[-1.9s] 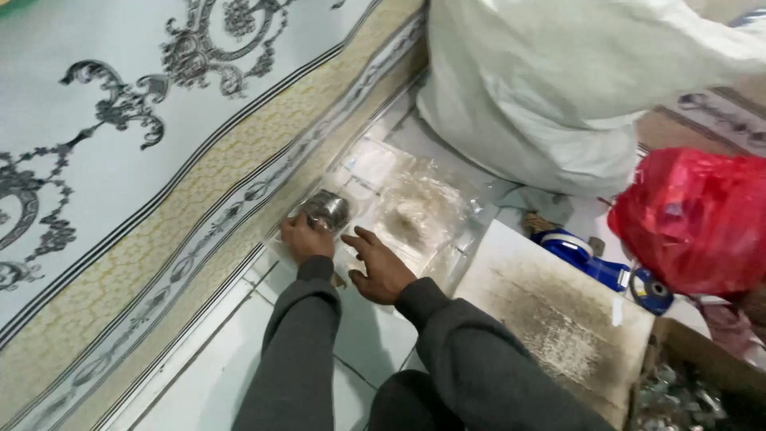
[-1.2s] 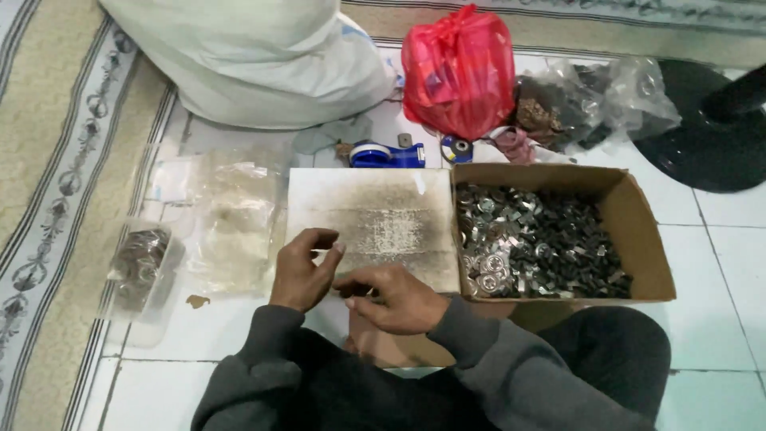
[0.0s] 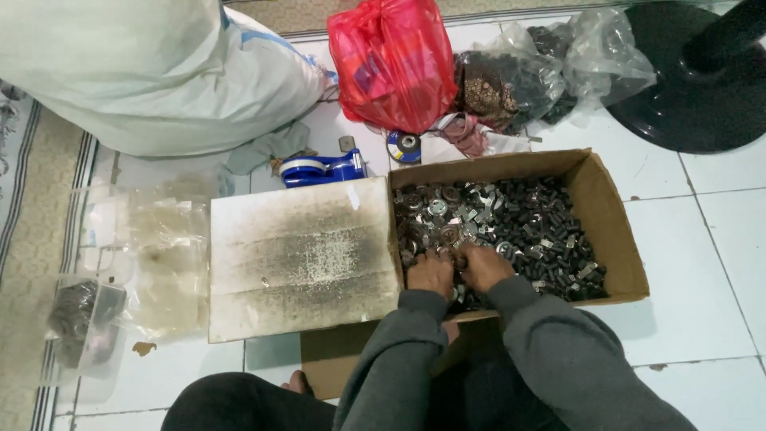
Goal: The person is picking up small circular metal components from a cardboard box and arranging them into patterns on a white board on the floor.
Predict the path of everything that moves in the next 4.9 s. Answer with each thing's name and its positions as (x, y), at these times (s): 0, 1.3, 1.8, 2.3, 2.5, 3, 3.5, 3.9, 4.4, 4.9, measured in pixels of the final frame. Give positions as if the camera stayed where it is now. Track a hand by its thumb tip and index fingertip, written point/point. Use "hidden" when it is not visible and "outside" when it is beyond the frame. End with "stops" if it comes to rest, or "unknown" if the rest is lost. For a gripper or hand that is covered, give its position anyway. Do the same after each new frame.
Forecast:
bunch of round metal discs: hidden hidden hidden hidden hidden hidden (474, 227) (461, 246) (459, 249) (396, 240)
left hand: (443, 272)/(439, 261) (448, 265)/(443, 271) (453, 270)/(449, 273) (453, 285)/(444, 283) (441, 272)/(439, 279) (450, 275)/(444, 278) (441, 242)/(445, 236) (444, 223)/(462, 227) (446, 237)/(454, 230) (372, 222)/(391, 209)
right hand: (467, 272)/(461, 261) (466, 274)/(469, 272) (465, 278)/(470, 277) (463, 261)/(462, 253) (467, 276)/(469, 259) (472, 253)/(480, 233) (478, 227)/(476, 230) (481, 231)/(482, 241) (469, 248)/(472, 231) (405, 242)/(410, 225)

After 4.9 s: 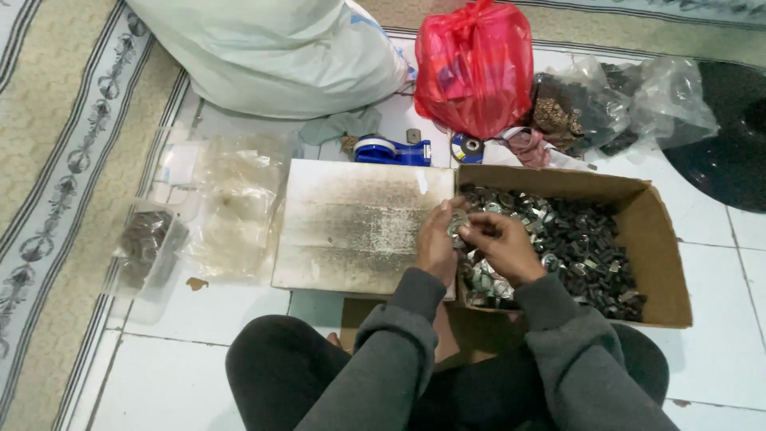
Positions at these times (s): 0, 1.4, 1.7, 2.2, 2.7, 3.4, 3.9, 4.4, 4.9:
bunch of round metal discs: (458, 227) (376, 223) stops
bunch of round metal discs: hidden hidden hidden hidden hidden (514, 220) (506, 213) (499, 213) hidden
left hand: (444, 204)/(458, 199) (479, 260)/(488, 250) (480, 278)/(478, 283) (478, 287)/(467, 262) (477, 274)/(471, 260) (502, 227)/(486, 223) (505, 204)/(499, 202) (491, 216)/(485, 206) (479, 235)/(474, 237)
right hand: (463, 232)/(468, 218) (500, 252)/(500, 246) (502, 272)/(509, 273) (507, 262)/(500, 253) (495, 278)/(499, 268) (523, 212)/(523, 206) (514, 209)/(511, 203) (504, 214)/(506, 213) (491, 247)/(488, 230)

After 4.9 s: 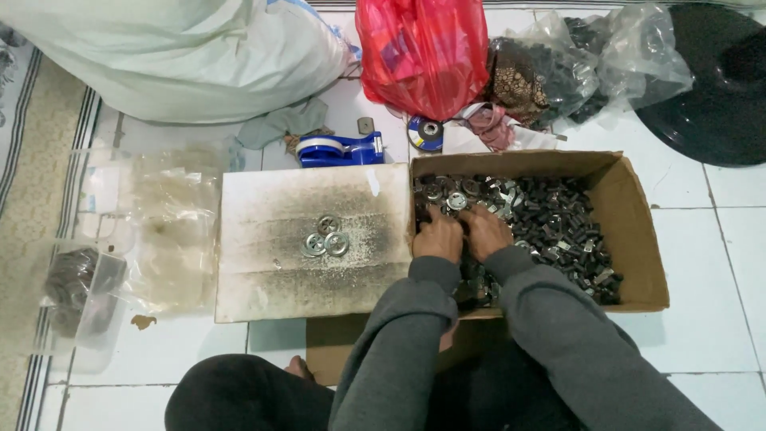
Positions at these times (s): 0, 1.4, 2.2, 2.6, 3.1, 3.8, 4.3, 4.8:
bunch of round metal discs: hidden (468, 212) (466, 215) (412, 214) (333, 228) (324, 233) (317, 237) (317, 237)
left hand: (447, 230)/(443, 232) (473, 214)/(462, 201) (454, 208)/(459, 201) (405, 208)/(399, 196) (325, 219)/(321, 212) (337, 216)/(334, 199) (454, 251)/(453, 242) (459, 258)/(454, 261)
right hand: (464, 236)/(460, 218) (483, 217)/(485, 206) (475, 213)/(482, 198) (427, 206)/(434, 187) (345, 223)/(347, 213) (367, 231)/(358, 203) (480, 223)/(478, 215) (479, 249)/(479, 232)

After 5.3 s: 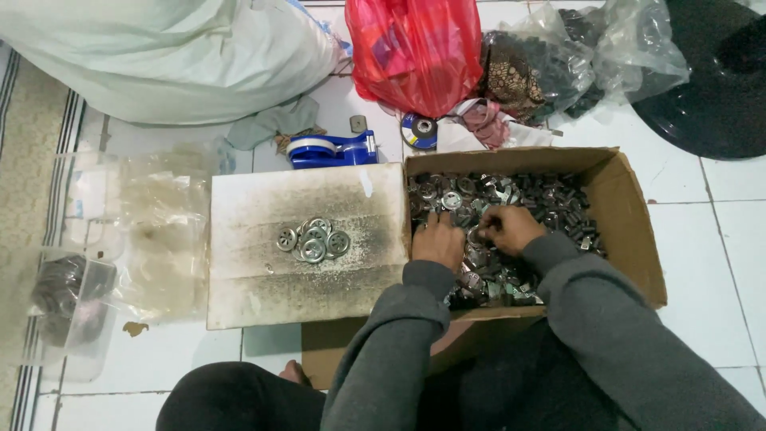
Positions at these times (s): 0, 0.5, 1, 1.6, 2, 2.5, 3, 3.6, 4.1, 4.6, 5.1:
bunch of round metal discs: hidden hidden (503, 214) (487, 216) (486, 218) (424, 202) (342, 216) (348, 222) (346, 224) (329, 224) (329, 224)
left hand: (455, 240)/(452, 242) (453, 247)/(451, 256) (464, 230)/(452, 230) (468, 228)/(462, 209) (473, 214)/(465, 196) (414, 199)/(404, 192) (331, 214)/(324, 203) (320, 218)/(318, 210) (318, 220)/(319, 216) (404, 228)/(407, 225) (449, 247)/(436, 219)
right hand: (485, 231)/(482, 226) (487, 244)/(490, 236) (497, 211)/(501, 213) (487, 218)/(487, 215) (489, 221)/(486, 211) (427, 209)/(427, 194) (343, 221)/(344, 209) (363, 216)/(356, 202) (348, 221)/(351, 215) (442, 213)/(445, 203) (469, 210)/(475, 193)

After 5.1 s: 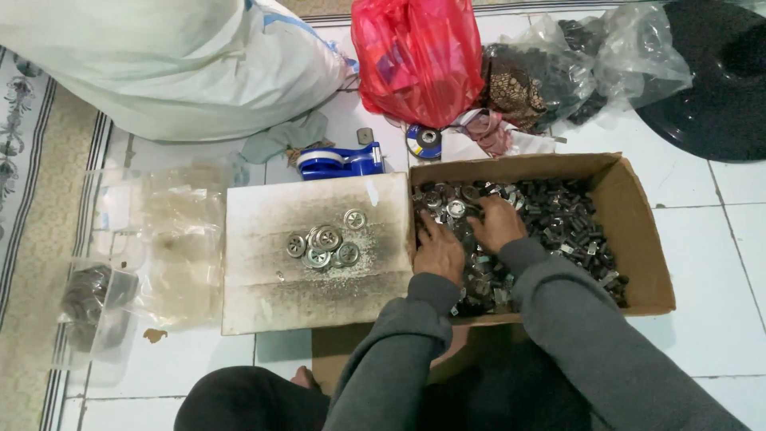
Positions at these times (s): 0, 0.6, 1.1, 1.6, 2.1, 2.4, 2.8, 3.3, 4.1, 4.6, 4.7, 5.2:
bunch of round metal discs: hidden hidden hidden hidden hidden hidden (494, 217) (487, 199) (497, 201) (504, 202) (491, 213) (480, 220)
left hand: (450, 256)/(437, 228) (445, 239)/(443, 229) (449, 251)/(446, 240) (450, 247)/(446, 234) (463, 255)/(456, 241) (454, 247)/(452, 248) (456, 225)/(461, 224) (457, 246)/(452, 242) (452, 241)/(453, 234) (457, 233)/(455, 229) (453, 229)/(453, 228) (462, 227)/(456, 215)
right hand: (471, 219)/(477, 202) (473, 242)/(454, 219) (483, 245)/(472, 231) (494, 219)/(493, 214) (493, 247)/(488, 242) (481, 236)/(476, 217) (494, 204)/(498, 209) (480, 199)/(486, 185) (473, 227)/(464, 206) (487, 205)/(496, 205) (490, 207)/(497, 207) (485, 215)/(484, 205)

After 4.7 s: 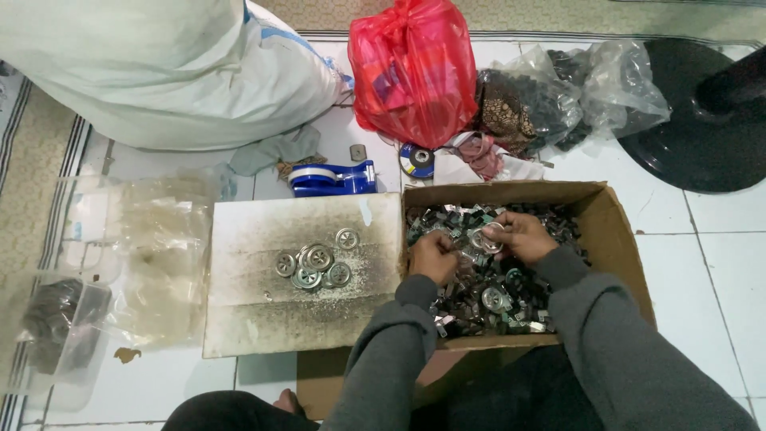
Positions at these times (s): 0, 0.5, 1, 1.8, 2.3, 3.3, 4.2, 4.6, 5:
bunch of round metal discs: (486, 237) (475, 243) (469, 262) (479, 247) (411, 240) (320, 261) stops
left hand: (448, 251)/(448, 249) (457, 249)/(451, 237) (452, 262)/(458, 259) (471, 246)/(464, 237) (406, 241)/(396, 228) (375, 258)/(379, 253) (442, 284)/(441, 290) (441, 259)/(435, 258) (442, 264)/(439, 270)
right hand: (485, 231)/(491, 230) (480, 238)/(479, 228) (469, 270)/(469, 265) (487, 244)/(480, 229) (417, 234)/(419, 227) (419, 218)/(415, 213) (482, 270)/(478, 254) (483, 284)/(483, 274) (475, 251)/(475, 239)

